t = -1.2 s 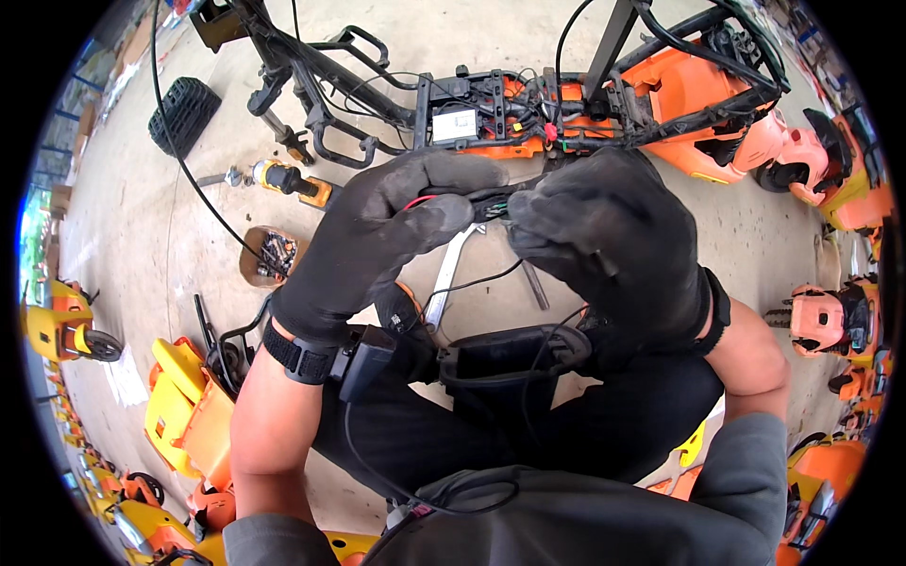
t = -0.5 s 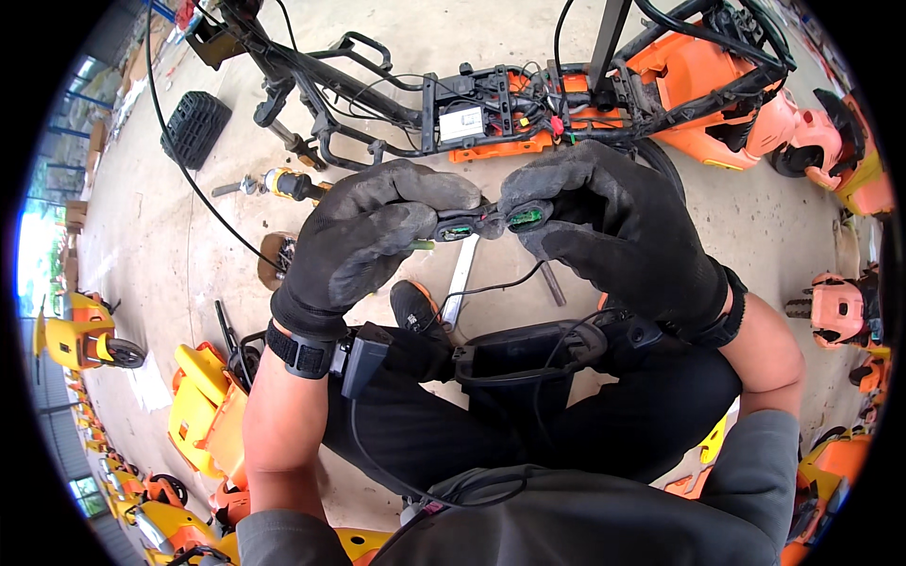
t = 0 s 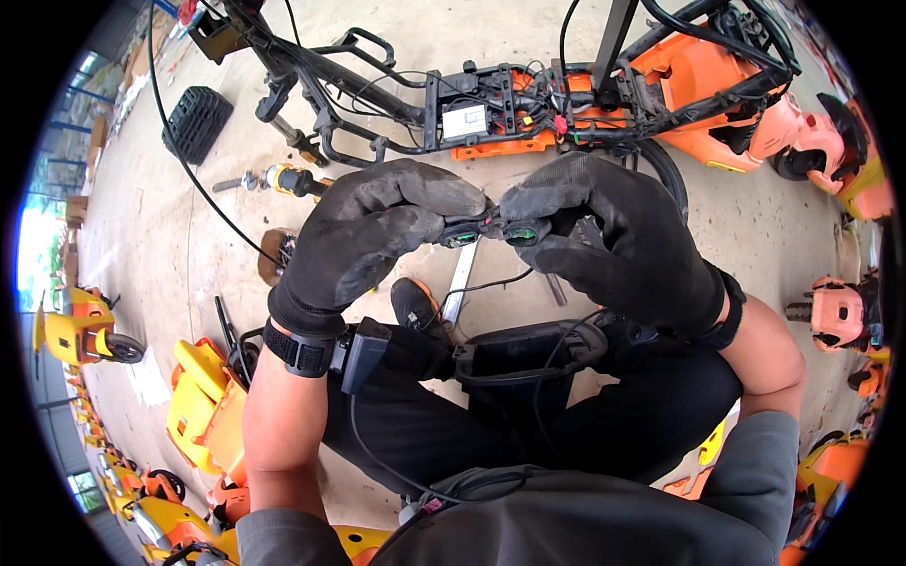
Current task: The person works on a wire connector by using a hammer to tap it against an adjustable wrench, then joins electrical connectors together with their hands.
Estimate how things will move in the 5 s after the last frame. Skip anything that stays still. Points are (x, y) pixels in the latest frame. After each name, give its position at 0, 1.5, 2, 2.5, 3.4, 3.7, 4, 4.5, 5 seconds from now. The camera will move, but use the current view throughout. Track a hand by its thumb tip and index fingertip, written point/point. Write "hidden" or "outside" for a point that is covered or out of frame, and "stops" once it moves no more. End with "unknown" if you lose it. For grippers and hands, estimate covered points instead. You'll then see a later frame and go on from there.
black wire connector assembly with green inserts and red wire: (490, 228) (491, 233) (493, 230) (496, 229) (501, 237) (501, 242) (506, 240) (505, 237) (498, 222)
left hand: (421, 226)/(458, 195) (464, 239)/(489, 202) (461, 226)/(489, 198) (463, 224)/(490, 200) (478, 240)/(497, 206) (481, 242)/(502, 208) (497, 235)/(499, 208) (488, 229)/(499, 203) (463, 196)/(482, 192)
right hand: (542, 251)/(530, 207) (527, 247)/(536, 213) (533, 241)/(532, 216) (537, 248)/(543, 217) (542, 252)/(547, 223) (540, 269)/(540, 240) (551, 257)/(551, 223) (541, 252)/(539, 221) (543, 215)/(543, 202)

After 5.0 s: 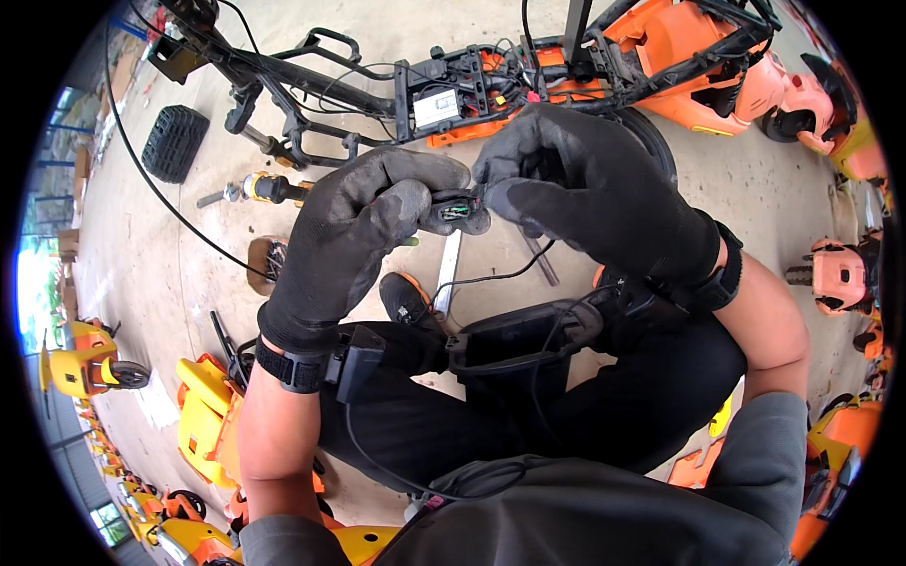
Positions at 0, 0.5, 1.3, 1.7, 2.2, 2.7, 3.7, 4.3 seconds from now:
black wire connector assembly with green inserts and red wire: (459, 208) (454, 195) (465, 214) (477, 230) (468, 227) (470, 219) (471, 212) (462, 198)
left hand: (415, 186)/(443, 178) (414, 166)/(447, 171) (452, 195)/(444, 215) (470, 219)/(461, 225) (458, 206)/(449, 226) (448, 191)/(446, 221) (437, 200)/(456, 199) (418, 186)/(448, 180)
right hand: (506, 196)/(507, 182) (503, 182)/(489, 131) (502, 218)/(501, 194) (508, 233)/(496, 199) (502, 214)/(500, 203) (510, 221)/(510, 205) (520, 222)/(516, 194) (516, 179)/(516, 174)

